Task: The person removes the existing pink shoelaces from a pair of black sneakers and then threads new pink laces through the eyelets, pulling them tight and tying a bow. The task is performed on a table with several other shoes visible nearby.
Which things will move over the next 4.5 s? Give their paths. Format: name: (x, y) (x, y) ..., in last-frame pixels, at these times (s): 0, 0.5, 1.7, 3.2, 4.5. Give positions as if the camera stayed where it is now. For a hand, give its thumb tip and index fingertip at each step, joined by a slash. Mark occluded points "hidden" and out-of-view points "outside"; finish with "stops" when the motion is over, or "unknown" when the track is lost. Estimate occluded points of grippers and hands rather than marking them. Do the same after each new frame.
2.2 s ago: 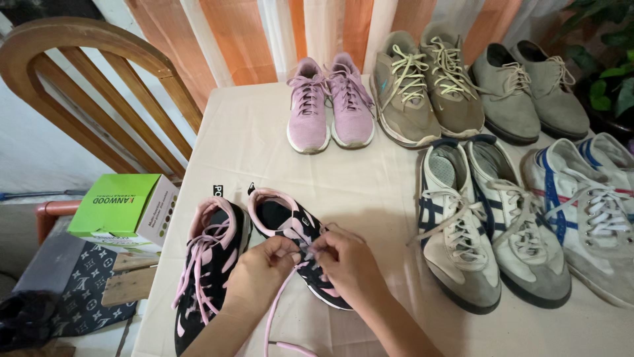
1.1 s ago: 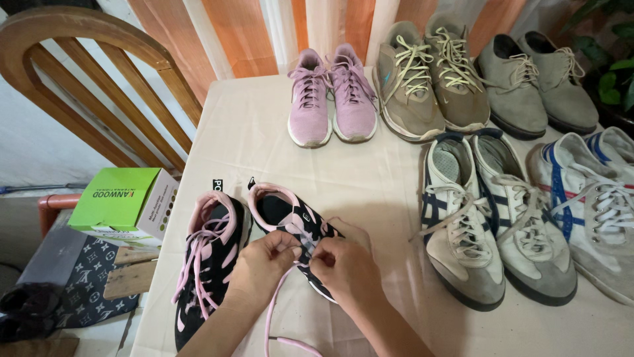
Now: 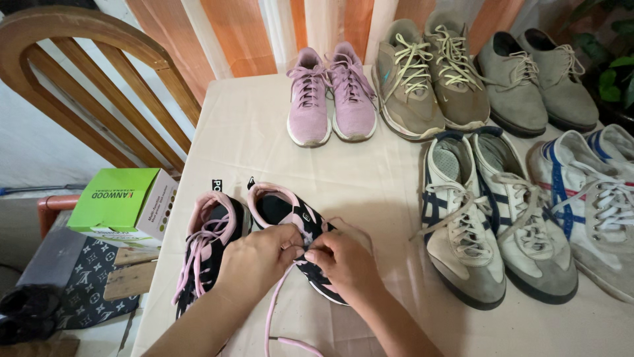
black and pink sneaker: (297, 228) (304, 243) (305, 241) (307, 247) (307, 240)
pink shoelace: (296, 261) (288, 240) (301, 251) (313, 257) (312, 254)
left hand: (298, 251)/(294, 246) (207, 168)/(211, 173) (249, 273)/(259, 244) (307, 237)/(309, 236) (304, 236)/(304, 234)
right hand: (310, 252)/(315, 257) (321, 236)/(316, 254) (310, 313)/(302, 308) (334, 243)/(338, 242) (320, 240)/(324, 242)

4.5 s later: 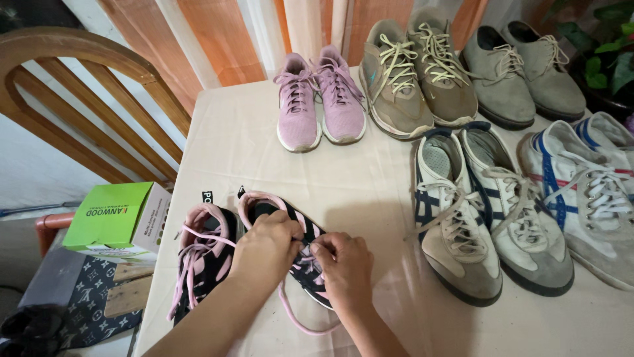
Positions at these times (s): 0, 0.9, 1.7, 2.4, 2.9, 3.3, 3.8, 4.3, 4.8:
pink shoelace: (305, 260) (305, 261) (304, 261) (313, 259) (308, 262) (315, 249) (313, 232) (284, 194) (300, 200)
left hand: (296, 242)/(296, 240) (296, 244)/(301, 237) (296, 236)/(298, 235) (294, 241)/(297, 239) (298, 245)/(300, 241) (283, 213)/(283, 214) (251, 171)/(252, 174) (149, 59)/(150, 58) (158, 72)/(132, 52)
right hand: (313, 245)/(317, 247) (312, 253)/(317, 249) (310, 248)/(316, 248) (319, 286)/(332, 274) (313, 250)/(317, 249) (335, 285)/(344, 289) (334, 251)/(320, 259) (326, 245)/(316, 244) (322, 272)/(333, 233)

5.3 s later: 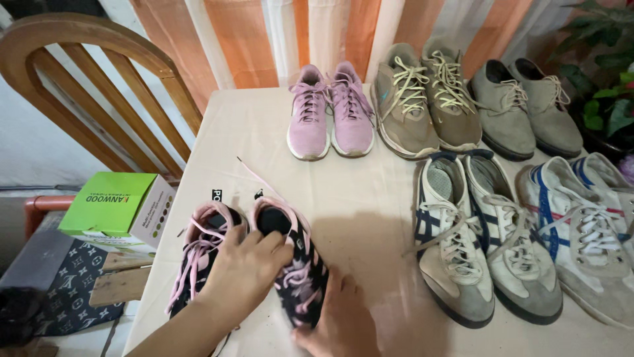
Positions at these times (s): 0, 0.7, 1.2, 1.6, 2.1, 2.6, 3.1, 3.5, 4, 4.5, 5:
black and pink sneaker: (295, 260) (291, 268) (288, 271) (288, 271) (290, 272) (288, 264) (287, 267) (288, 266) (284, 265) (285, 264) (290, 269)
pink shoelace: (299, 266) (294, 266) (303, 259) (315, 230) (317, 238) (284, 267) (284, 272) (283, 269) (278, 268) stops
left hand: (273, 263)/(282, 254) (255, 260)/(255, 250) (248, 252)/(246, 241) (252, 258)/(263, 243) (262, 273)/(275, 253) (270, 266)/(276, 256) (272, 267)/(270, 261) (274, 265)/(272, 261) (273, 263)/(272, 258) (274, 265)/(274, 254) (243, 232)/(240, 227)
right hand: (300, 325)/(333, 265) (306, 237)/(306, 244) (333, 212)/(322, 227) (392, 43)/(373, 71) outside/(421, 8) (287, 267)/(291, 271) (291, 276)/(295, 278) (288, 273)/(292, 274) (283, 271)/(285, 274) (283, 270)/(285, 271) (292, 314)/(292, 274)

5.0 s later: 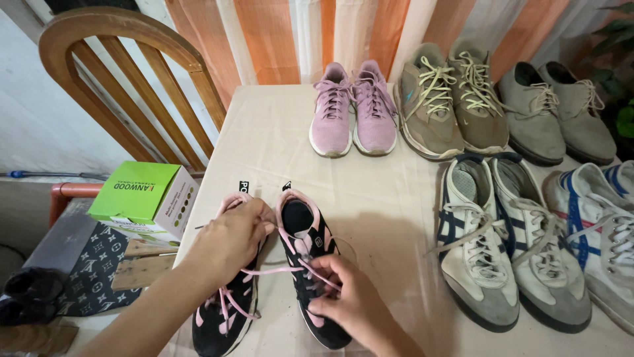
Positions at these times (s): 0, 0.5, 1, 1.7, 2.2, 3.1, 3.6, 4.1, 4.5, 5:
black and pink sneaker: (311, 264) (308, 265) (311, 269) (309, 269) (310, 268) (310, 268) (311, 273) (324, 283) (324, 283) (320, 270)
pink shoelace: (299, 266) (298, 266) (296, 265) (273, 252) (255, 237) (277, 258) (273, 261) (266, 264) (303, 271) (330, 318)
left hand: (268, 225)/(264, 220) (264, 226)/(261, 224) (258, 221)/(251, 222) (173, 158)/(181, 161) (22, 93)/(35, 89) (214, 250)/(225, 231) (221, 252)/(226, 246) (164, 175)/(220, 167) (336, 211)/(341, 226) (301, 250)/(317, 241)
right hand: (312, 307)/(313, 269) (310, 308)/(315, 268) (313, 305)/(313, 276) (311, 290)/(328, 236) (306, 305)/(333, 241) (306, 306)/(331, 246) (308, 308)/(332, 249) (316, 240)/(327, 194) (339, 205)/(326, 191) (351, 231)/(340, 235)

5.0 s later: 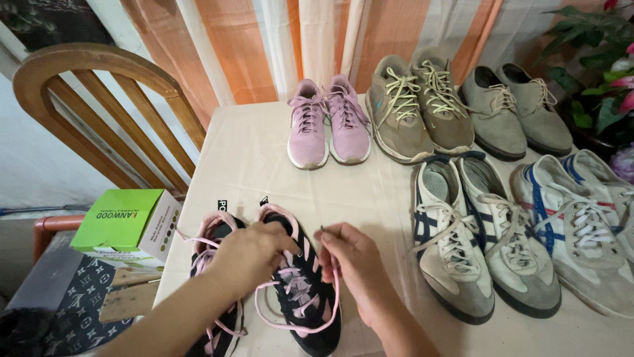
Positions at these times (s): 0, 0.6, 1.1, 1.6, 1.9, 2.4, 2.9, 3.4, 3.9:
pink shoelace: (309, 323) (296, 285) (295, 283) (295, 282) (296, 283) (300, 288) (301, 288) (294, 281) (296, 282)
left hand: (280, 260)/(295, 250) (288, 259)/(294, 258) (289, 264)/(294, 258) (291, 261)/(292, 256) (288, 257)/(288, 253) (293, 268)/(288, 257) (292, 260)/(291, 258) stops
right hand: (324, 237)/(315, 242) (305, 272)/(308, 274) (299, 270)/(306, 272) (300, 270)/(305, 270) (303, 269)/(309, 269) (305, 271)/(309, 273) (306, 268)/(307, 268) (302, 260)/(306, 258) (308, 269)/(312, 265)

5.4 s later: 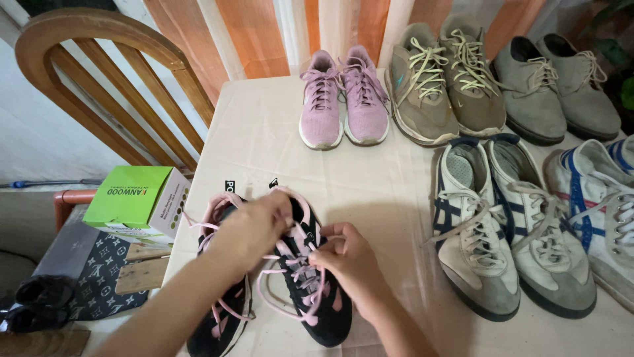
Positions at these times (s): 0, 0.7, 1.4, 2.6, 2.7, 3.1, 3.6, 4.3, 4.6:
black and pink sneaker: (309, 266) (305, 264) (286, 265) (287, 269) (284, 270) (287, 272) stops
pink shoelace: (305, 262) (272, 214) (253, 284) stops
left hand: (282, 216)/(281, 214) (146, 44)/(143, 26) (251, 255)/(264, 243) (264, 250)/(293, 240) (263, 250)/(292, 237) (279, 253)/(291, 238) (287, 250)/(276, 245) (291, 248)/(293, 238) (272, 253)/(281, 237)
right hand: (313, 256)/(319, 238) (322, 237)/(319, 231) (302, 238)/(289, 221) (312, 226)/(311, 236) (315, 225)/(313, 235) (309, 224)/(308, 234) (307, 225)/(310, 235) (309, 228)/(306, 237) (307, 229)/(307, 239)

